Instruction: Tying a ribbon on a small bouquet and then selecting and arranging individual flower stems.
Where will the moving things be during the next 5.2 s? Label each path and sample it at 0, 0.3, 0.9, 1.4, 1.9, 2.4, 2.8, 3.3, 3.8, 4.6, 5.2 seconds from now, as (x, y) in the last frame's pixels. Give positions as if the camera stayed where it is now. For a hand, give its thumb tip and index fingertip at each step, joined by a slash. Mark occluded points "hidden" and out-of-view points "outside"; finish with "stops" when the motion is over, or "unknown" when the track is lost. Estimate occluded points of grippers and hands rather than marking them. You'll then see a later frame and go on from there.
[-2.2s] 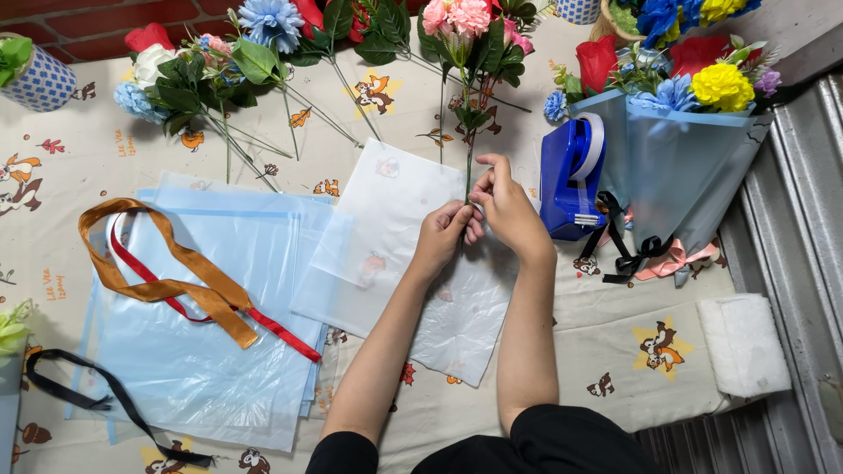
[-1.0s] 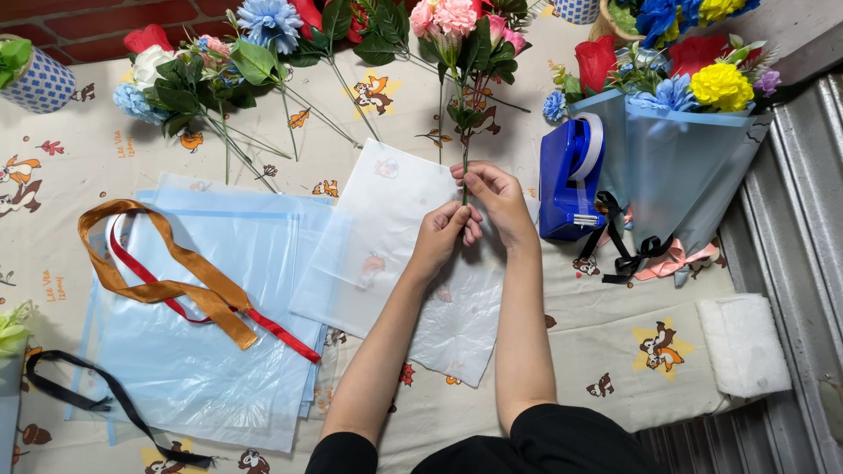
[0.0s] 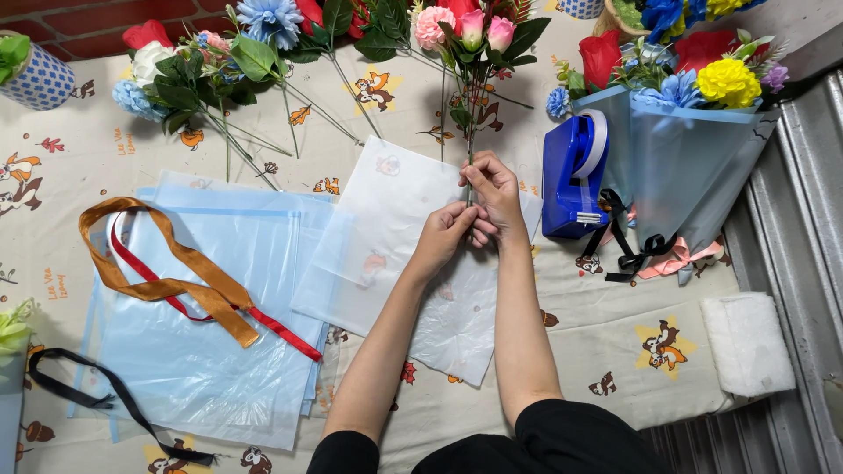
small bunch of pink and red artificial flowers: (473, 66) (467, 65) (446, 63) (438, 63) (456, 67) (463, 70) (438, 63) (444, 65) (442, 64) (441, 62) (435, 62)
left hand: (476, 207)/(487, 214) (470, 204)/(482, 218) (463, 199)/(472, 215) (461, 198)/(471, 214) (468, 202)/(483, 210) (461, 199)/(474, 213) (448, 191)/(459, 208) stops
right hand: (468, 167)/(466, 175) (465, 167)/(466, 177) (464, 190)/(465, 189) (467, 181)/(475, 140) (460, 181)/(471, 158) (459, 180)/(477, 158) (472, 163)/(468, 168) (451, 182)/(456, 193) (447, 183)/(450, 189) (460, 173)/(453, 191) (452, 181)/(449, 194)

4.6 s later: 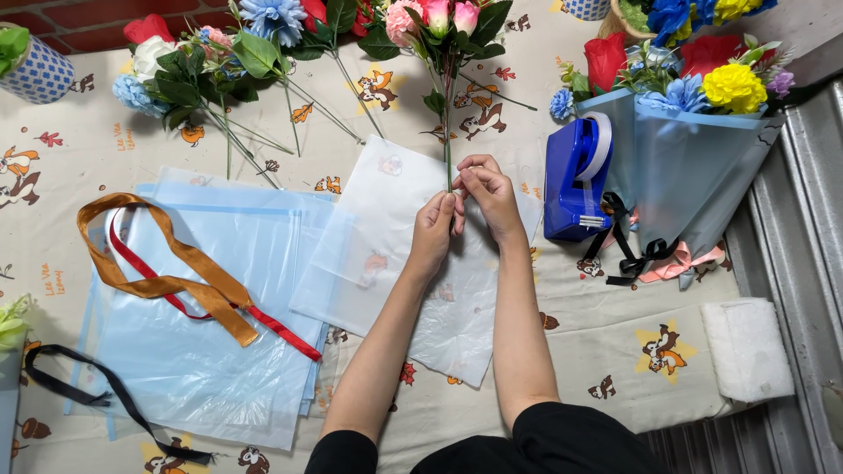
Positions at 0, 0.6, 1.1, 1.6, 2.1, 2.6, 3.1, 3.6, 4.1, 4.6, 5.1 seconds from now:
small bunch of pink and red artificial flowers: (445, 61) (439, 60) (463, 61) (457, 59) stops
right hand: (462, 172)/(455, 190) (454, 180)/(451, 194) (453, 193)/(435, 180) (458, 187)/(443, 173) (453, 191)/(444, 178) (454, 189)/(453, 170) (464, 189)/(465, 168) (463, 182)/(469, 167) (459, 183)/(473, 169) (460, 182)/(469, 169) (475, 169)/(477, 159)

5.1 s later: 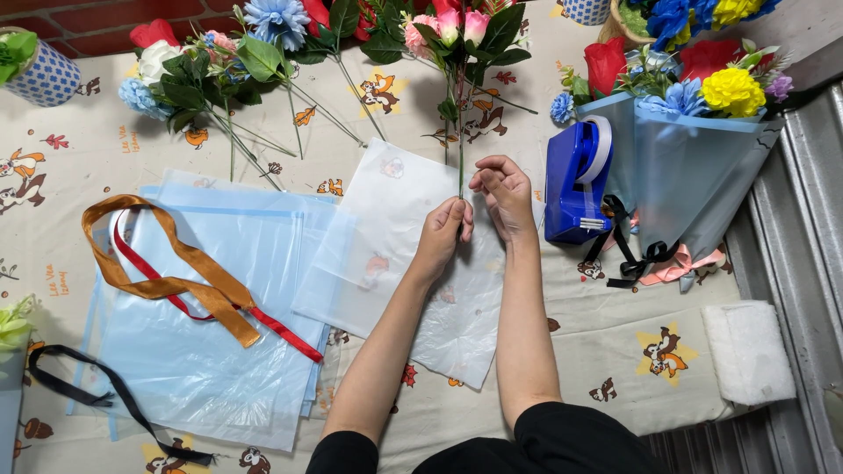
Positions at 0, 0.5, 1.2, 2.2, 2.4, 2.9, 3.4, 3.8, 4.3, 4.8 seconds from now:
small bunch of pink and red artificial flowers: (458, 66) (455, 67) (464, 69) (464, 70) (464, 70) (474, 70) (477, 72) (457, 65) (447, 66) (441, 65)
right hand: (478, 171)/(480, 162) (460, 183)/(466, 164) (464, 186)/(465, 188) (458, 187)/(455, 183) (458, 187)/(463, 163) (460, 192)/(462, 157) (460, 190)/(449, 171) (464, 187)/(449, 169) (455, 189)/(456, 166) (459, 187)/(461, 161)

